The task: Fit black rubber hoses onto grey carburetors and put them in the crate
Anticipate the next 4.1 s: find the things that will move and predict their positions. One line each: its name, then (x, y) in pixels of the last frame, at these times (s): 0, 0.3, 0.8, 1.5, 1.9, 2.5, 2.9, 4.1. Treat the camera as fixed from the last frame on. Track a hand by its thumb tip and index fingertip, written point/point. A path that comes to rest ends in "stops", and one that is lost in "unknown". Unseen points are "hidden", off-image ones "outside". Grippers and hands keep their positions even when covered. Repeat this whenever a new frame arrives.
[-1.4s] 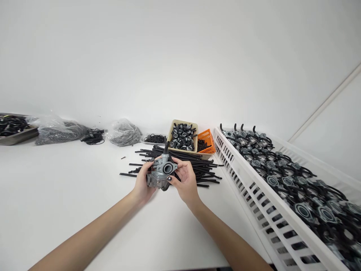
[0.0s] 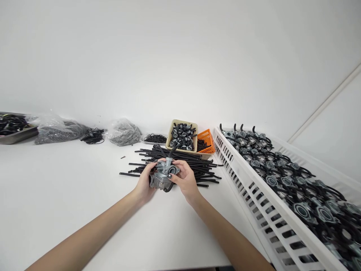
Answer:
grey carburetor with black hose: (163, 175) (162, 174) (162, 175) (167, 174) (157, 165) (161, 166) (160, 167) (163, 171)
left hand: (158, 162)/(164, 161) (157, 161)/(163, 160) (154, 158)/(163, 163) (162, 164)/(167, 163) (157, 158)/(153, 153) (160, 161)/(155, 155) (161, 162)/(155, 154) (165, 163)/(162, 158)
right hand: (168, 176)/(173, 165) (168, 174)/(177, 159) (167, 176)/(172, 156) (172, 170)/(176, 156) (167, 175)/(167, 174) (169, 174)/(170, 174) (169, 175)/(171, 175) (169, 171)/(171, 160)

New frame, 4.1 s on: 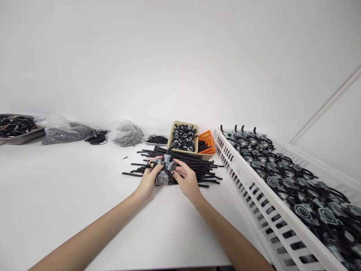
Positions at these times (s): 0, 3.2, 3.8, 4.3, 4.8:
grey carburetor with black hose: (164, 171) (280, 145) (271, 138) stops
right hand: (170, 171)/(172, 160) (281, 136)/(285, 136) (225, 103)/(226, 98) (166, 169)/(157, 163) unknown

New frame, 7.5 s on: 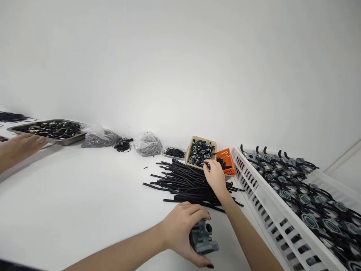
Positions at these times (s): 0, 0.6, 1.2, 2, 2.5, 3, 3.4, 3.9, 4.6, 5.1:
grey carburetor: (202, 237) (192, 219) (194, 212) stops
metal cap with curved black tube: (207, 164) (210, 171) (198, 188) (198, 191) stops
left hand: (209, 268)/(210, 221) (196, 232)/(197, 210) (193, 211)/(188, 205) (192, 212)/(187, 198) stops
right hand: (205, 164)/(203, 162) (212, 168)/(212, 165) (198, 189)/(197, 185) (198, 192)/(199, 189) (195, 195)/(196, 188) (201, 191)/(198, 196) (201, 201)/(202, 197) (199, 194)/(196, 192) (195, 197)/(193, 192) (199, 196)/(202, 198)

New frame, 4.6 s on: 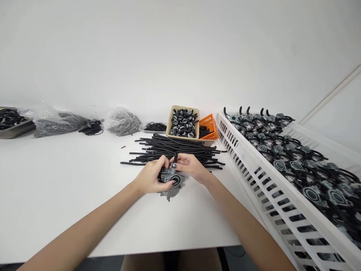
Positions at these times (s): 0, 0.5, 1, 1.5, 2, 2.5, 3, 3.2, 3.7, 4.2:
right hand: (171, 167)/(171, 162) (176, 166)/(181, 167) (172, 168)/(170, 164) (175, 164)/(177, 165) (171, 169)/(173, 162) (173, 163)/(177, 164) (173, 168)/(176, 159) (171, 168)/(172, 163) (174, 162)/(178, 164) (174, 169)/(176, 162)

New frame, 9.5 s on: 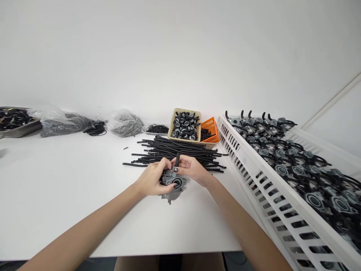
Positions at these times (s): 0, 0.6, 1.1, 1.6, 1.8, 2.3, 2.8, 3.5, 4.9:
right hand: (174, 171)/(174, 165) (176, 162)/(176, 167) (177, 170)/(174, 164) (176, 172)/(173, 168) (174, 175)/(175, 166) (176, 169)/(172, 168) stops

